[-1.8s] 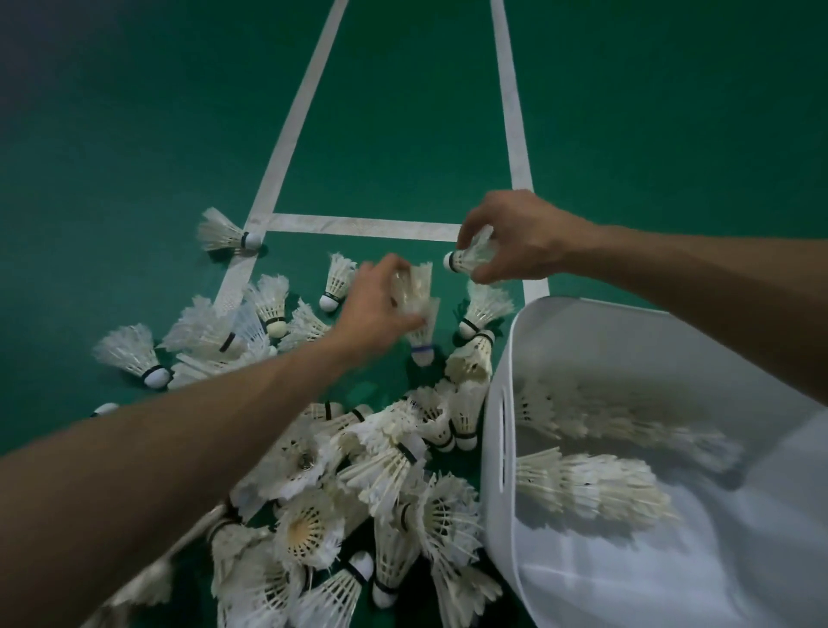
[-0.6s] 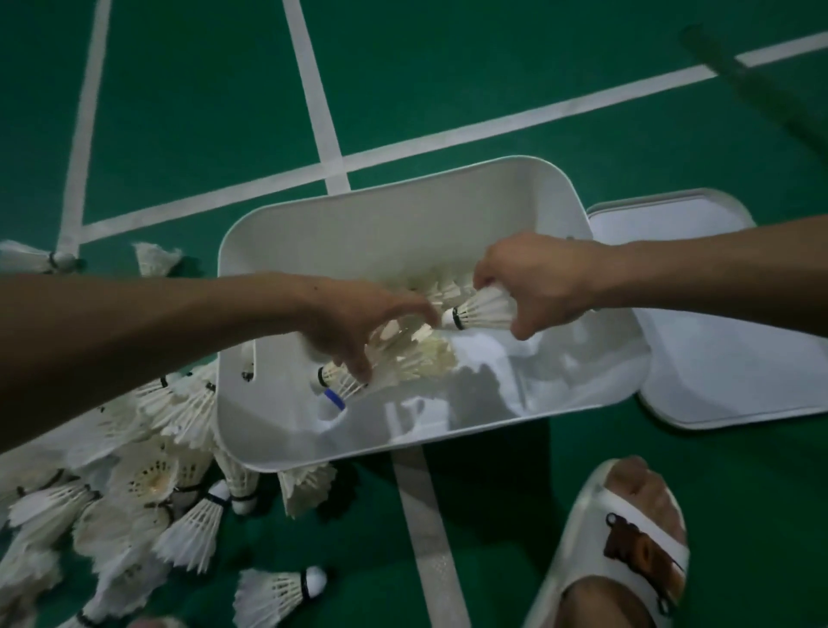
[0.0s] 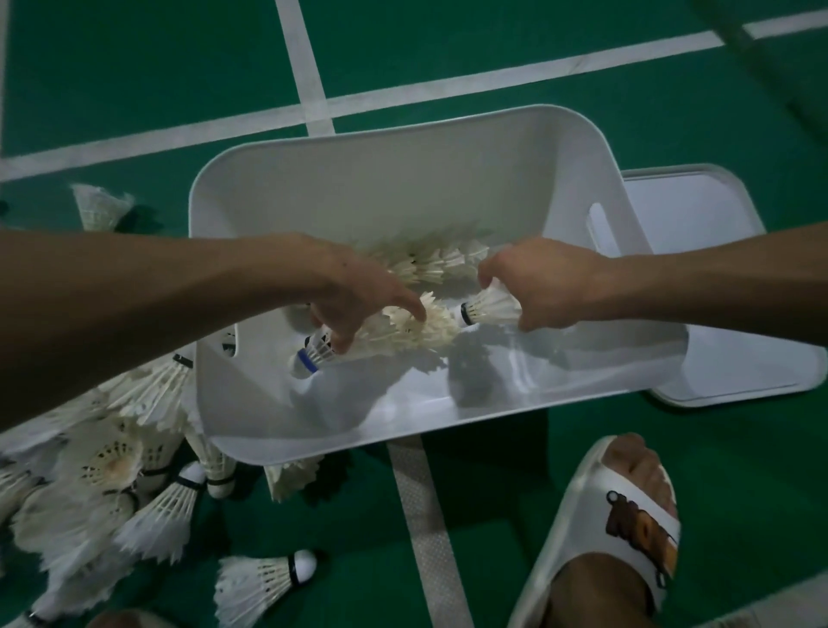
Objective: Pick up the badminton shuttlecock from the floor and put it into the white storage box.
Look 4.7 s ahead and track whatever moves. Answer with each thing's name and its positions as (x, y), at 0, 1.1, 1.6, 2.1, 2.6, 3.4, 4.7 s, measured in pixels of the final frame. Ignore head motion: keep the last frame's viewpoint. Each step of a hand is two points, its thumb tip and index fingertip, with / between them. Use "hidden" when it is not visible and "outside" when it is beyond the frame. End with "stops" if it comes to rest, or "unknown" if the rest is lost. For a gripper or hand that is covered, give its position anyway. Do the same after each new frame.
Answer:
white feather shuttlecock with black band: (489, 307) (457, 307) (454, 310) hidden hidden hidden hidden
cream feather shuttlecock with black band: (347, 324) (348, 331) (340, 324) (393, 305) (440, 273) (517, 274) (472, 312)
white shuttlecock with blue band: (317, 352) (321, 358) (308, 350) (358, 345) (405, 322) hidden hidden
left hand: (345, 364)/(422, 316) (330, 362)/(420, 315) (331, 352)/(414, 300) (387, 343)/(469, 274) (437, 320)/(446, 229) (394, 347)/(483, 286) (371, 339)/(454, 304)
right hand: (526, 317)/(484, 283) (471, 334)/(448, 291) (460, 342)/(444, 289) (435, 336)/(411, 248) (451, 314)/(435, 218) (524, 299)/(504, 246) (471, 347)/(467, 290)

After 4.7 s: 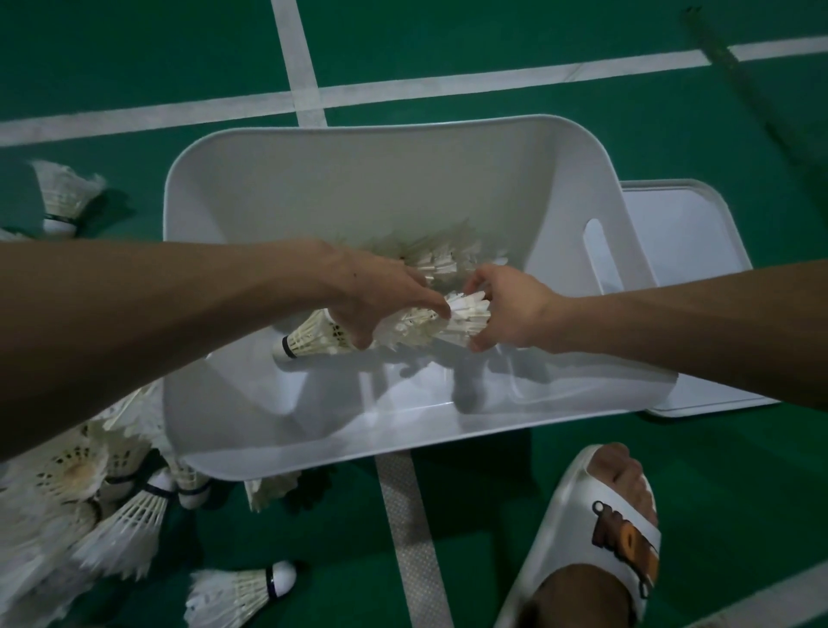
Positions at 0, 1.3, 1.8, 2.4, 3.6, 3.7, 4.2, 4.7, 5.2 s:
white shuttlecock with blue band: hidden (503, 288) (530, 298) (529, 297) (507, 304) (503, 309) (503, 305) (499, 301) (493, 305)
left hand: (362, 342)/(448, 309) (494, 326)/(489, 241) (430, 350)/(498, 285) (416, 338)/(489, 294) (416, 334)/(487, 287) (416, 337)/(489, 286) (418, 335)/(490, 289) (414, 332)/(491, 284) (335, 363)/(398, 292)
right hand: (464, 354)/(461, 295) (527, 314)/(491, 230) (558, 311)/(530, 275) (540, 319)/(527, 279) (524, 309)/(498, 286) (516, 313)/(489, 285) (512, 324)/(501, 282) (506, 327)/(486, 297) (506, 307)/(484, 286)

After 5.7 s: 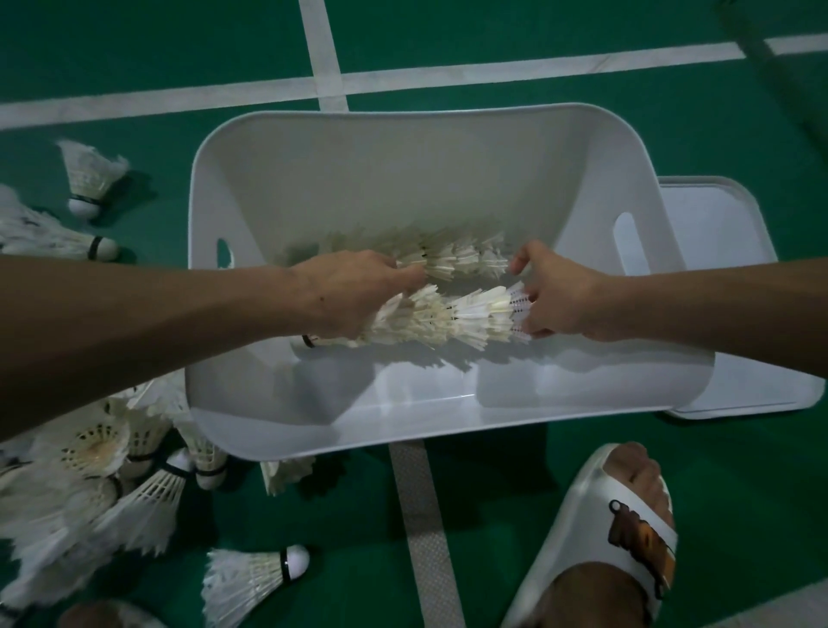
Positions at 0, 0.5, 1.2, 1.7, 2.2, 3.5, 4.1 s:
white feather shuttlecock with black band: hidden hidden (276, 176) (276, 176) (276, 176) (275, 118) outside
white feather shuttlecock with lettered black band: (91, 177) (91, 177) (91, 177) (91, 177) (91, 177) (143, 161) outside
white feather shuttlecock with black band: hidden hidden (114, 241) (114, 241) (114, 241) (162, 216) outside
left hand: (364, 321)/(416, 284) (374, 332)/(423, 274) outside (85, 248)/(98, 164) (119, 236)/(94, 140) (172, 218)/(155, 134) (142, 27)/outside
right hand: (527, 326)/(510, 279) (540, 317)/(532, 259) (66, 162)/(41, 79) (175, 172)/(153, 127) (243, 184)/(205, 155) (279, 141)/(275, 116) (307, 39)/(337, 24)

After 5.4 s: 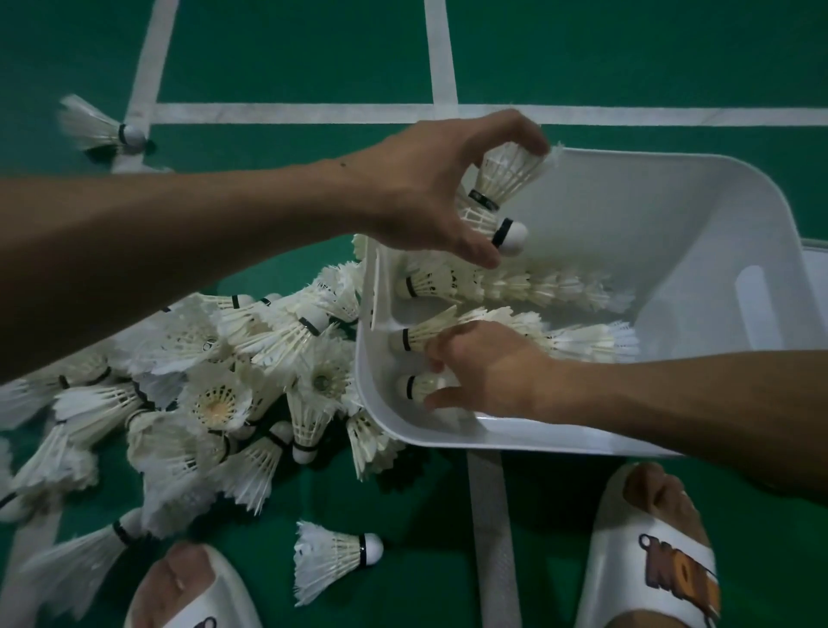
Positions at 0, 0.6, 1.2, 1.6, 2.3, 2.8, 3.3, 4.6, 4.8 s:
white feather shuttlecock with black band: (432, 387) (440, 403) stops
white feather shuttlecock with lettered black band: (505, 175) (529, 279) (552, 354) (533, 384) (468, 395) (461, 392) (470, 405) stops
white feather shuttlecock with black band: (486, 227) (488, 315) (497, 367) (461, 324) (465, 322) (460, 342) (517, 308) (502, 397) (499, 397)
left hand: (504, 259)/(545, 142) (496, 349)/(571, 279) (496, 400)/(592, 339) (452, 345)/(470, 312) (471, 335)/(480, 308) (463, 358)/(465, 334) (525, 334)/(516, 312) (461, 399)/(489, 374) (461, 399)/(488, 377)
right hand: (414, 394)/(425, 359) (598, 313)/(587, 252) (541, 378)/(529, 315) (528, 400)/(518, 351) (477, 419)/(465, 363) (476, 399)/(474, 366) (522, 376)/(524, 325) (501, 417)/(507, 361) (500, 421)/(487, 356)

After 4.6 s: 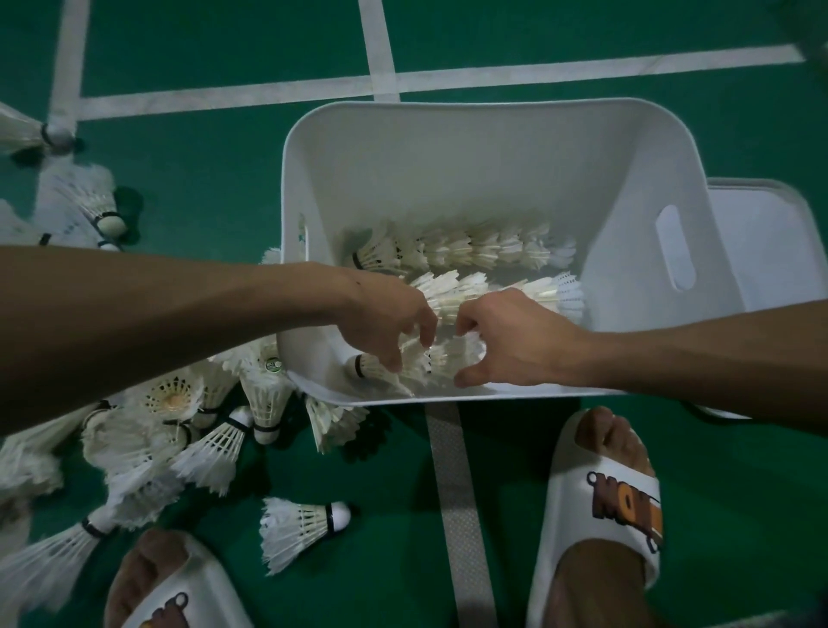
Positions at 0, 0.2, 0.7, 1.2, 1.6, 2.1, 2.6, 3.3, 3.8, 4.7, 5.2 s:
white feather shuttlecock with black band: (448, 357) (445, 358) (443, 352) (437, 360) (425, 358) (425, 358) (457, 356) stops
white feather shuttlecock with black band: hidden hidden hidden hidden hidden hidden hidden hidden (290, 273) (290, 273) (281, 246)
left hand: (408, 363)/(438, 338) (408, 363)/(437, 341) (401, 358)/(435, 336) (403, 356)/(433, 340) (377, 354)/(422, 331) (390, 352)/(415, 321) (419, 312)/(430, 280) (440, 261)/(447, 224) (227, 258)/(231, 217) (280, 237)/(279, 218) (277, 254)/(282, 216)
right hand: (449, 377)/(454, 324) (447, 380)/(435, 321) (463, 378)/(440, 320) (449, 384)/(435, 333) (444, 386)/(427, 333) (441, 374)/(433, 324) (515, 301)/(520, 268) (461, 284)/(451, 228) (216, 212)/(218, 152) (305, 226)/(275, 210) (318, 226)/(305, 213)

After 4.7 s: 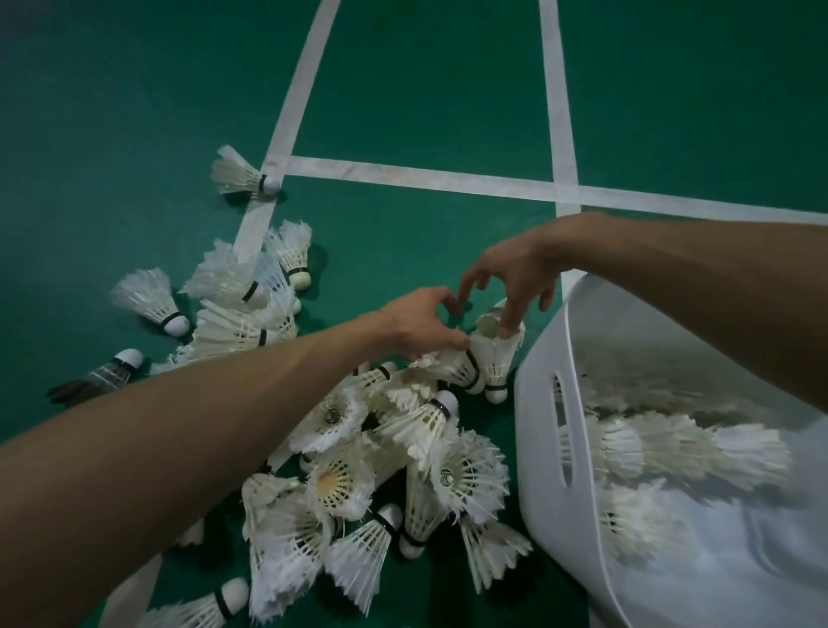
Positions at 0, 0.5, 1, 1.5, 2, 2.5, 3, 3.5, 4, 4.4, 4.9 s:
cream feather shuttlecock with black band: (497, 325) (502, 319) (479, 308) (451, 272) (614, 167) outside (800, 514) (734, 530) (731, 522) (693, 522) (670, 516)
white feather shuttlecock with black band: (455, 365) (454, 338) (436, 310) (420, 291) (489, 167) (824, 345) (704, 467) (660, 457) (651, 449) (655, 450) (664, 441)
frayed cream feather shuttlecock: (411, 386) (415, 383) (419, 373) (418, 348) (487, 272) (784, 497) (648, 524) (598, 501) (592, 495) (595, 495) (605, 486)
left hand: (472, 337)/(462, 312) (461, 352)/(466, 311) (453, 360)/(448, 288) (438, 324)/(430, 273) (508, 237)/(505, 150) (821, 453)/outside (709, 533)/(769, 479) (656, 511)/(714, 462) (650, 503)/(709, 452) (658, 511)/(710, 455) (670, 510)/(719, 445)
right hand: (502, 335)/(460, 303) (508, 333)/(482, 309) (491, 348)/(459, 317) (452, 309)/(432, 276) (592, 237)/(581, 134) outside (814, 542)/(775, 466) (752, 551)/(707, 479) (771, 539)/(730, 480) (707, 554)/(687, 483) (694, 547)/(670, 478)

